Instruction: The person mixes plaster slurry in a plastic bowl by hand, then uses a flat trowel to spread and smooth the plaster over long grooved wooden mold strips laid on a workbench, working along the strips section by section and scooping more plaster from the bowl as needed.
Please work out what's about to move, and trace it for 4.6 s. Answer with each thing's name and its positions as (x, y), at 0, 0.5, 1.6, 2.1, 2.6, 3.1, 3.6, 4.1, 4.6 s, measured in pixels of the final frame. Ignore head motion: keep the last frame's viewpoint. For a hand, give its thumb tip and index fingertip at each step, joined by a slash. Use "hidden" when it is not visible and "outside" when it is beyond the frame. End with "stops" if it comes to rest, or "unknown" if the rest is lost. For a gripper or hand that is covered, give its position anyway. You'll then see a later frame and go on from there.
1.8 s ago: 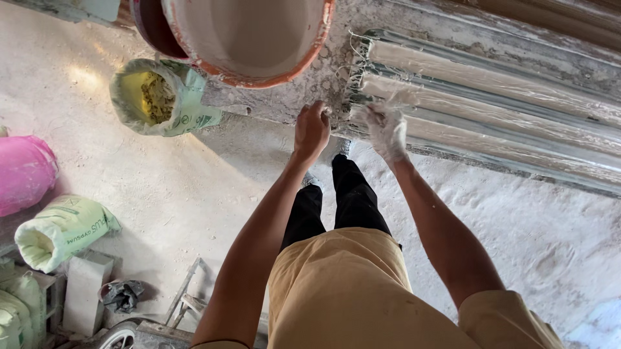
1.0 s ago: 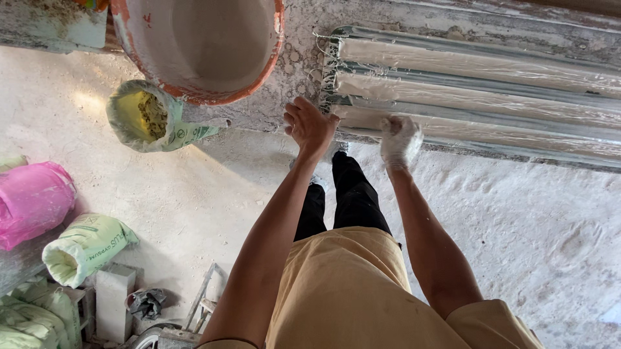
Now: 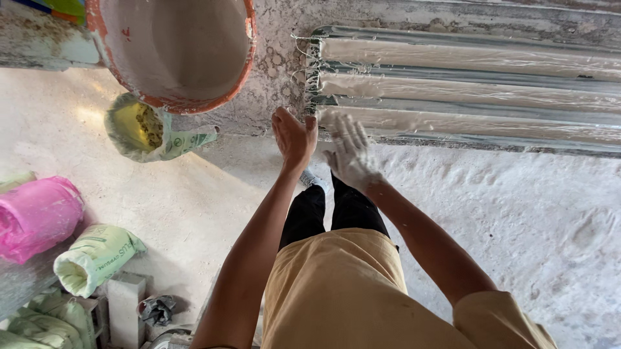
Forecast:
dark flat rectangular scraper: hidden hidden hidden hidden hidden outside (380, 65) (284, 71) (281, 69)
left hand: (313, 116)/(293, 111) (269, 143)/(242, 132) (250, 175)/(239, 161) (355, 112)/(343, 96) (390, 126)/(378, 109) (467, 95)/(464, 69) (436, 114)/(398, 78) (318, 89)/(288, 72) (318, 85)/(291, 66)
right hand: (325, 152)/(333, 123) (395, 150)/(403, 126) (287, 124)/(285, 121) outside outside outside (454, 69)/(417, 58) (310, 49)/(294, 49) (314, 61)/(282, 58)

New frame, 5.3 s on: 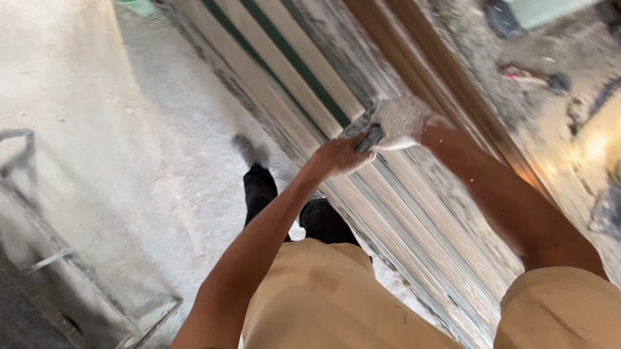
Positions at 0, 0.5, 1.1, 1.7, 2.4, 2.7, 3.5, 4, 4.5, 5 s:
dark flat rectangular scraper: (363, 132) (468, 258) outside outside outside outside outside outside (348, 312) (307, 252)
left hand: (375, 155)/(366, 130) (479, 284)/(458, 250) outside outside outside outside outside outside outside/(330, 325) (286, 293)/(288, 267)
right hand: (376, 137)/(387, 133) (483, 275)/(485, 262) outside outside outside outside outside (472, 343)/(475, 329) (410, 280)/(436, 269) (396, 275)/(427, 271)

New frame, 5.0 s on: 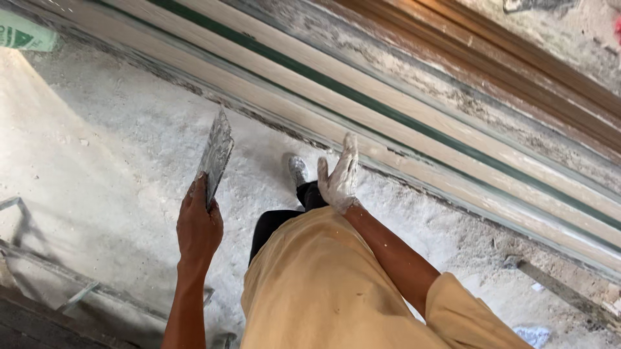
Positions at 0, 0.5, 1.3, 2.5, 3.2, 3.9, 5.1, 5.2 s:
dark flat rectangular scraper: (215, 155) (124, 58) outside (324, 101) (520, 191) outside (603, 275) (606, 276)
left hand: (212, 201)/(200, 174) (146, 96)/(130, 65) outside (346, 117)/(329, 105) (538, 204)/(499, 185) outside (570, 277)/(584, 263) (583, 277)/(591, 263)
right hand: (329, 152)/(355, 133) (162, 78)/(135, 30) outside (342, 113)/(338, 98) (534, 193)/(522, 178) outside (583, 290)/(600, 268) (582, 289)/(595, 265)

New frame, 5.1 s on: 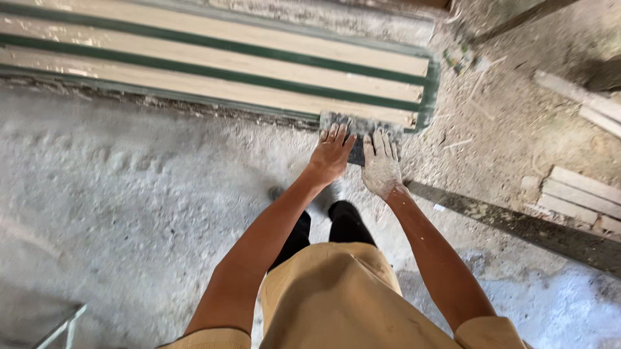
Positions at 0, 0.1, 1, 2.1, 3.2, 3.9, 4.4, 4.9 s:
dark flat rectangular scraper: (360, 138) (360, 138) (26, 236) outside outside outside stops
left hand: (342, 155)/(353, 134) (348, 148)/(356, 132) (110, 241)/(101, 238) outside outside outside outside outside
right hand: (369, 167)/(373, 135) (367, 166)/(370, 135) (140, 136)/(151, 119) outside outside outside outside outside

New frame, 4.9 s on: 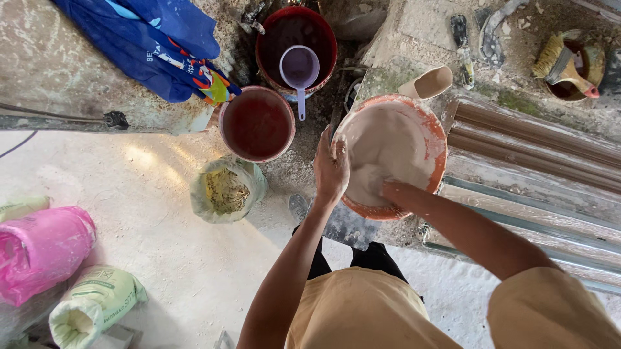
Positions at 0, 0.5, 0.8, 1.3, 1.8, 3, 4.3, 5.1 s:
left hand: (342, 138)/(327, 125) (341, 139)/(328, 125) (340, 139)/(327, 123) (336, 135)/(328, 121) (338, 137)/(328, 121) (336, 133)/(343, 120) (316, 130)/(329, 112) (338, 133)/(345, 126)
right hand: (347, 159)/(341, 162) (346, 160)/(339, 162) (357, 146)/(351, 148) (358, 152)/(353, 154) unknown

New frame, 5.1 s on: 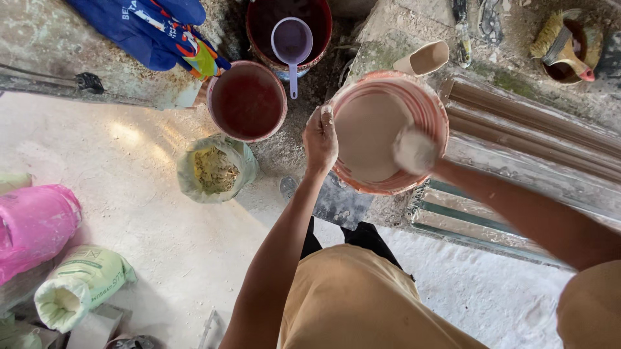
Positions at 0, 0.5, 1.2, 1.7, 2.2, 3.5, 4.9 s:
orange plastic plaster bucket: (386, 132) (385, 136) (378, 143) (366, 150) (393, 134) (417, 132) (531, 164)
left hand: (327, 107)/(335, 101) (332, 91)/(341, 85) (385, 96)/(360, 89) (328, 128)/(317, 131) (355, 148)/(350, 158) (379, 149)/(378, 155) (506, 181)/(508, 187)
right hand: (380, 152)/(384, 154) (381, 99)/(387, 105) (403, 157)/(410, 162) (412, 154)/(422, 154) (431, 120)/(441, 116) (445, 120)/(452, 126) (552, 148)/(552, 149)

